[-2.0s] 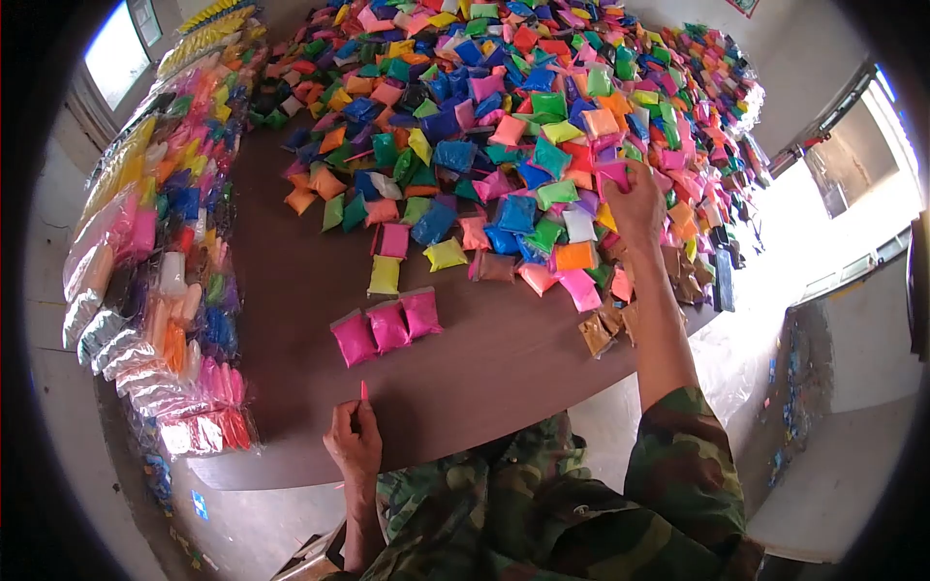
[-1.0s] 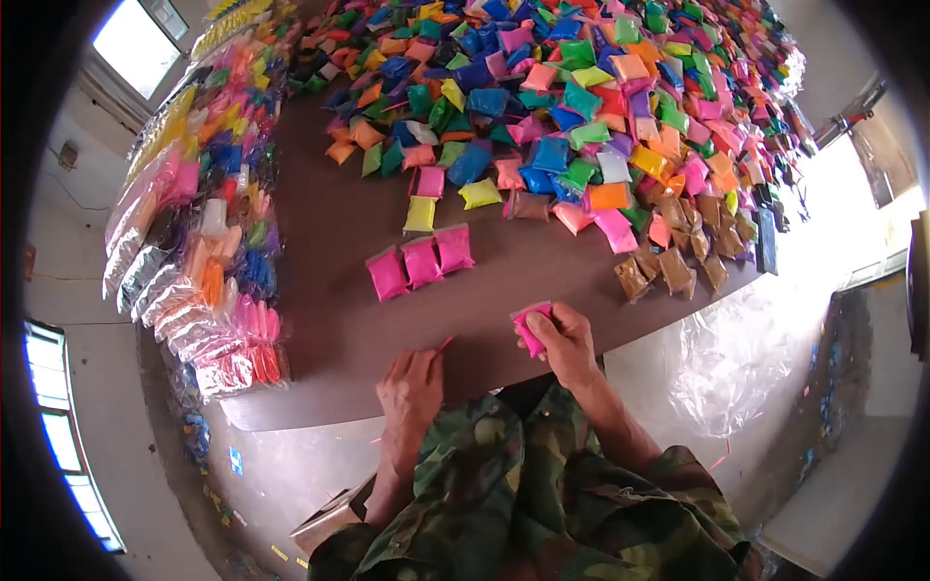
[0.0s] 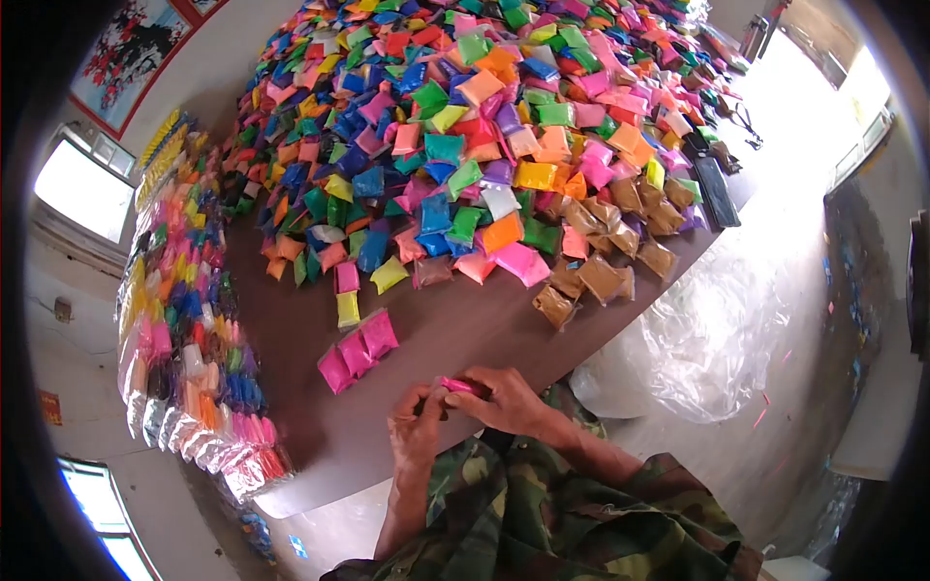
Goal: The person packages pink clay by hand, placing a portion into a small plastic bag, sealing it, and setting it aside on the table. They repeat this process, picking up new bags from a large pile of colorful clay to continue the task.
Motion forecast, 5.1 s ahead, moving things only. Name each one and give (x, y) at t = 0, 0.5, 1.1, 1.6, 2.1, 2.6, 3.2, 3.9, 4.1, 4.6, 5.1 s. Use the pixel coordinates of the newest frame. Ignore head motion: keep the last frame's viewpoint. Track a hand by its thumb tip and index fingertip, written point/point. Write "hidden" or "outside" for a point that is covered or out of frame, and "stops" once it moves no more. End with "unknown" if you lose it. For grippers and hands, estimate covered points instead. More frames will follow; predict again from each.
small bag of pink clay: (461, 386) (474, 373) (459, 380) (416, 412) (429, 417) (428, 414) (428, 423) (447, 434) (451, 436) (456, 425) (452, 434)
left hand: (439, 389)/(443, 394) (454, 366)/(461, 369) (445, 380)/(448, 389) (405, 414)/(408, 405) (418, 419)/(412, 414) (426, 427)/(423, 419) (431, 437)/(431, 436) (447, 453)/(444, 450) (453, 457)/(451, 449) stops
right hand: (450, 398)/(458, 385) (469, 379)/(476, 379) (461, 385)/(466, 382) (433, 423)/(423, 394) (435, 433)/(431, 415) (441, 431)/(438, 418) (437, 432)/(432, 421) (450, 443)/(445, 433) (455, 439)/(447, 430) (459, 436)/(450, 424) (451, 443)/(444, 431)

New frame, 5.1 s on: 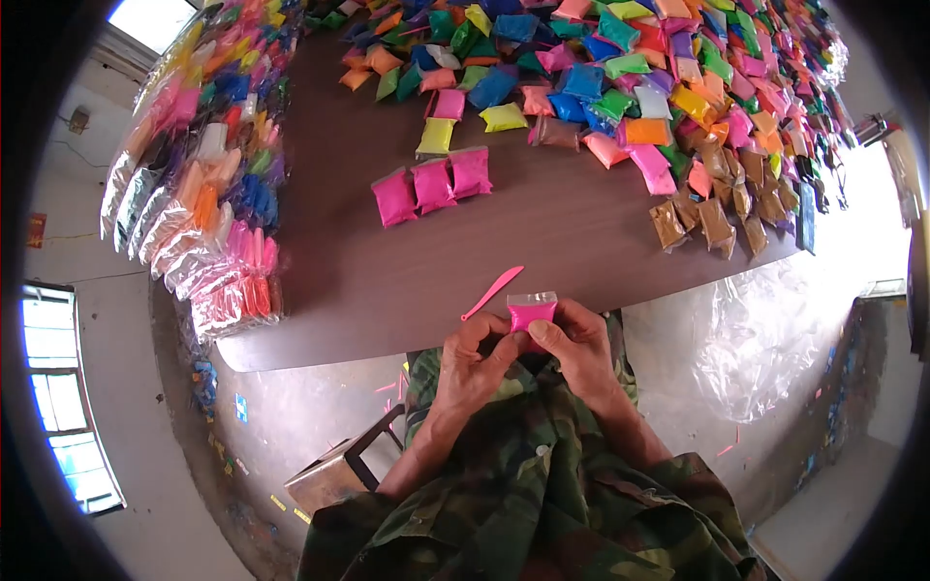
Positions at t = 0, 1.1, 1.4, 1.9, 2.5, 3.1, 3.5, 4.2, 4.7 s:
small bag of pink clay: (532, 315) (504, 331) (508, 337) (504, 346) (549, 296) (547, 287) stops
pink plastic clay knife: (493, 292) (493, 292) (493, 292) (493, 292) (494, 289) (483, 273) (480, 275) (460, 266) (457, 267)
left hand: (518, 337)/(517, 333) (490, 330)/(486, 330) (496, 335)/(493, 336) (504, 341)/(500, 335) (489, 305)/(475, 287) (469, 287)/(465, 287) (465, 288)/(461, 289) (447, 282)/(442, 282) (444, 282)/(439, 282)
right hand: (534, 325)/(524, 309) (513, 342)/(508, 333) (511, 349)/(510, 338) (509, 351)/(510, 343) (561, 297)/(566, 285) (553, 321)/(554, 289) (553, 333)/(552, 296) (546, 329)/(542, 284) (556, 339)/(555, 291)

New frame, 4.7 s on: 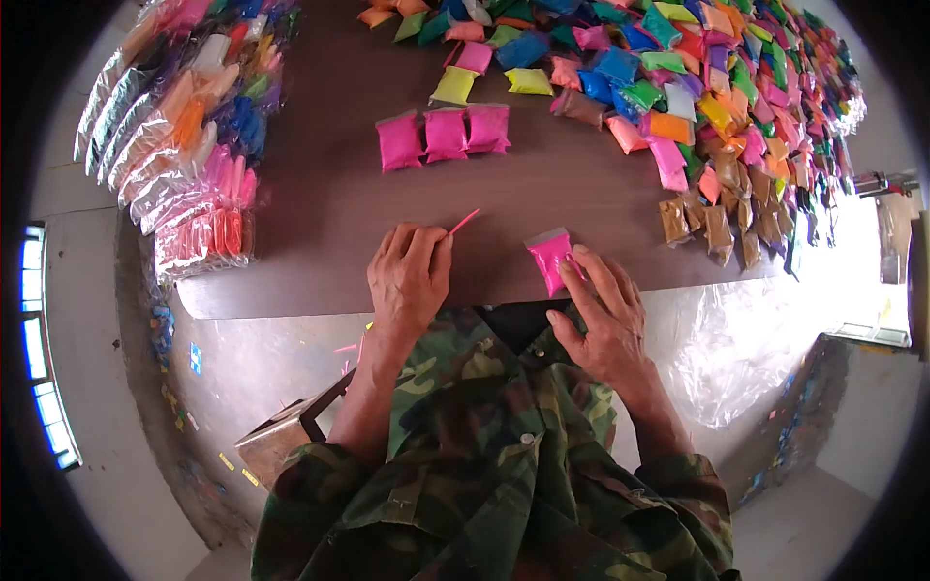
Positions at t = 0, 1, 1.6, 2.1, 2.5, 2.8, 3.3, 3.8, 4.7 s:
right hand: (556, 316)/(565, 265) (540, 314)/(550, 263) (528, 308)/(538, 248) (522, 311)/(541, 248) (543, 312)/(557, 256) (545, 314)/(549, 265) (543, 314)/(548, 266) (539, 299)/(543, 248) (542, 301)/(550, 252)

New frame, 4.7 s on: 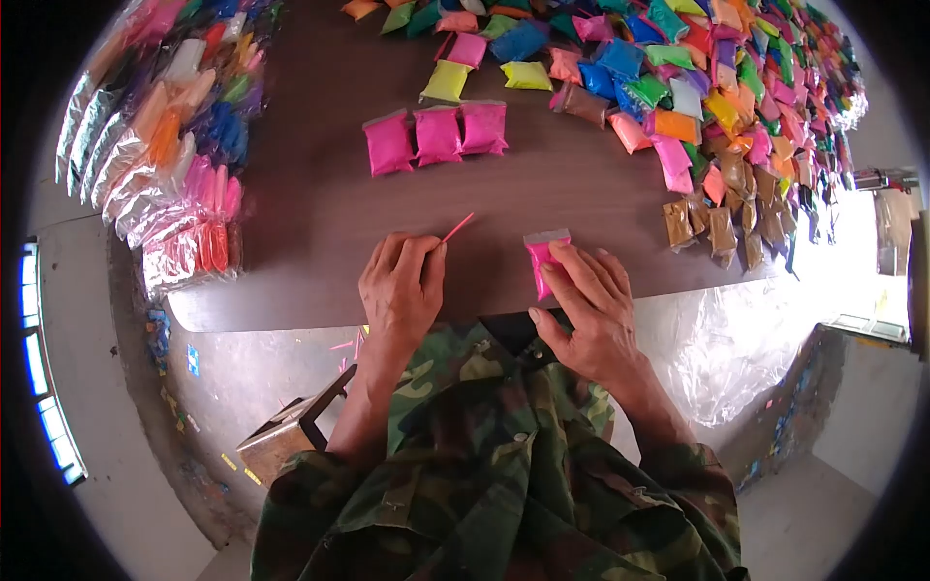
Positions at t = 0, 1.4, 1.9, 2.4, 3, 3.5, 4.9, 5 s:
pink plastic clay knife: (455, 229) (522, 251) (524, 242) (555, 225) (550, 219) (539, 249) (521, 256) (534, 264)
left hand: (439, 246)/(434, 246) (506, 263)/(507, 251) (508, 241)/(501, 240) (544, 224)/(536, 221) (539, 222)/(528, 223) (528, 254)/(521, 252) (511, 263)/(501, 264) (523, 274)/(515, 275)
right hand: (543, 312)/(551, 263) (545, 302)/(549, 265) (546, 289)/(552, 260) (551, 287)/(557, 263) (550, 294)/(557, 263) (552, 288)/(562, 265) stops

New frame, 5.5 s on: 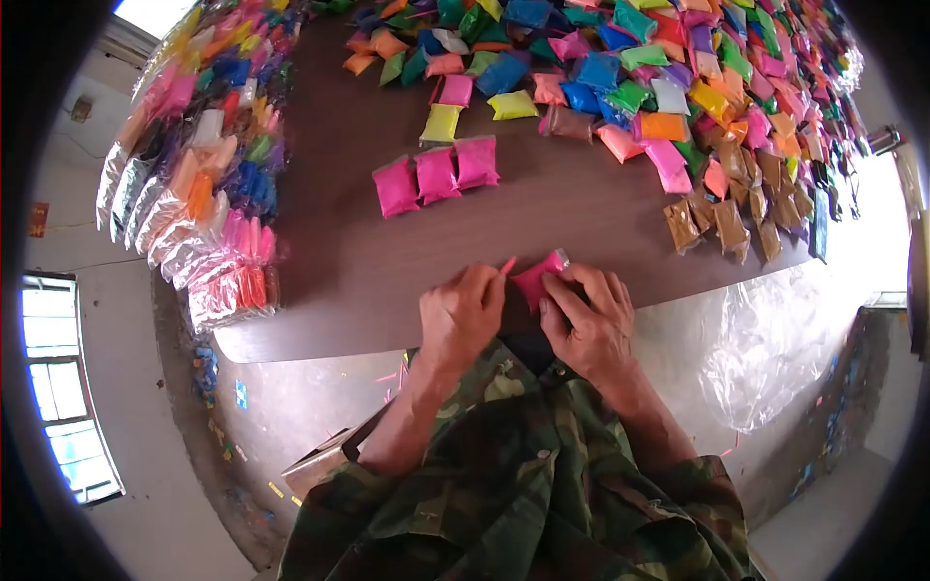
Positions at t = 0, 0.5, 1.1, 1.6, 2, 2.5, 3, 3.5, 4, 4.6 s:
small bag of pink clay: (539, 280) (539, 278) (543, 277) (537, 278) (535, 277) (527, 276) (528, 283) (518, 274) stops
pink plastic clay knife: (506, 269) (502, 268) (497, 268) (494, 269) (479, 274) (390, 265) (384, 269) stops
left hand: (502, 279)/(495, 282) (495, 278)/(487, 280) (524, 267)/(516, 269) (487, 278)/(479, 283) (474, 282)/(465, 288) (386, 275)/(380, 277) (381, 280)/(374, 281) stops
right hand: (553, 302)/(550, 279) (547, 298)/(552, 280) (550, 295)/(553, 278) (545, 295)/(553, 280) (545, 294)/(551, 278) (517, 322)/(529, 275) (517, 330)/(528, 289) (512, 322)/(522, 271) (497, 325)/(510, 274) (520, 323)/(530, 272)

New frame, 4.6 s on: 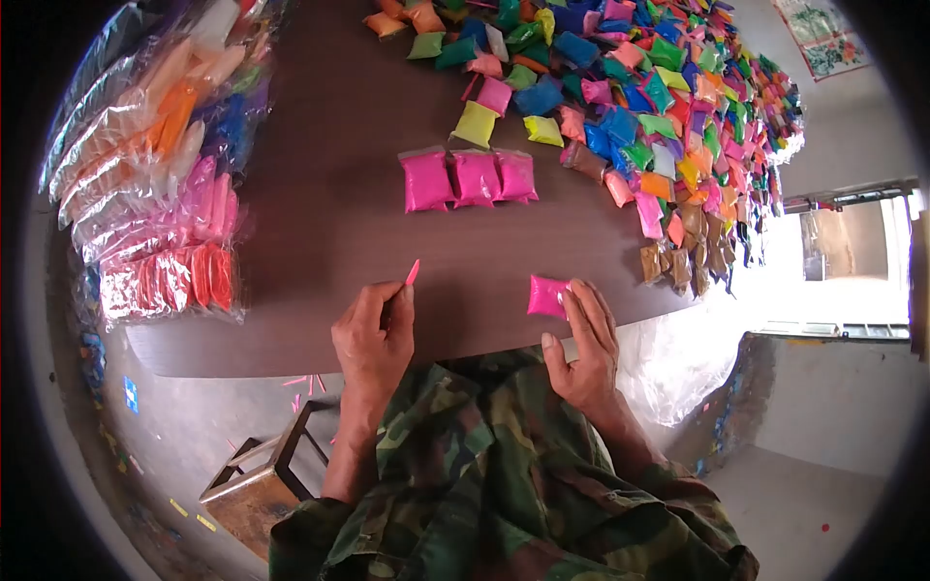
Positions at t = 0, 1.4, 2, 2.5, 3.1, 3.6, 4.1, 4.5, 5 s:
small bag of pink clay: (551, 296) (547, 290) (555, 287) (493, 274) (431, 237) stops
pink plastic clay knife: (411, 276) (413, 273) (412, 271) (404, 269) (399, 268) (394, 268) (397, 267) (403, 269) (443, 287)
left hand: (405, 288)/(398, 290) (408, 285)/(402, 284) (408, 285)/(402, 286) (401, 283)/(393, 284) (393, 281)/(390, 284) (390, 285)/(386, 285) (392, 279)/(389, 282) (402, 282)/(394, 285) (438, 300)/(432, 300)
right hand: (548, 338)/(568, 294) (543, 339)/(562, 294) (555, 317)/(565, 292) (499, 302)/(502, 277) (445, 269)/(448, 241) (447, 265)/(447, 237) (449, 266)/(449, 239) (481, 284)/(485, 256) (601, 272)/(608, 250)

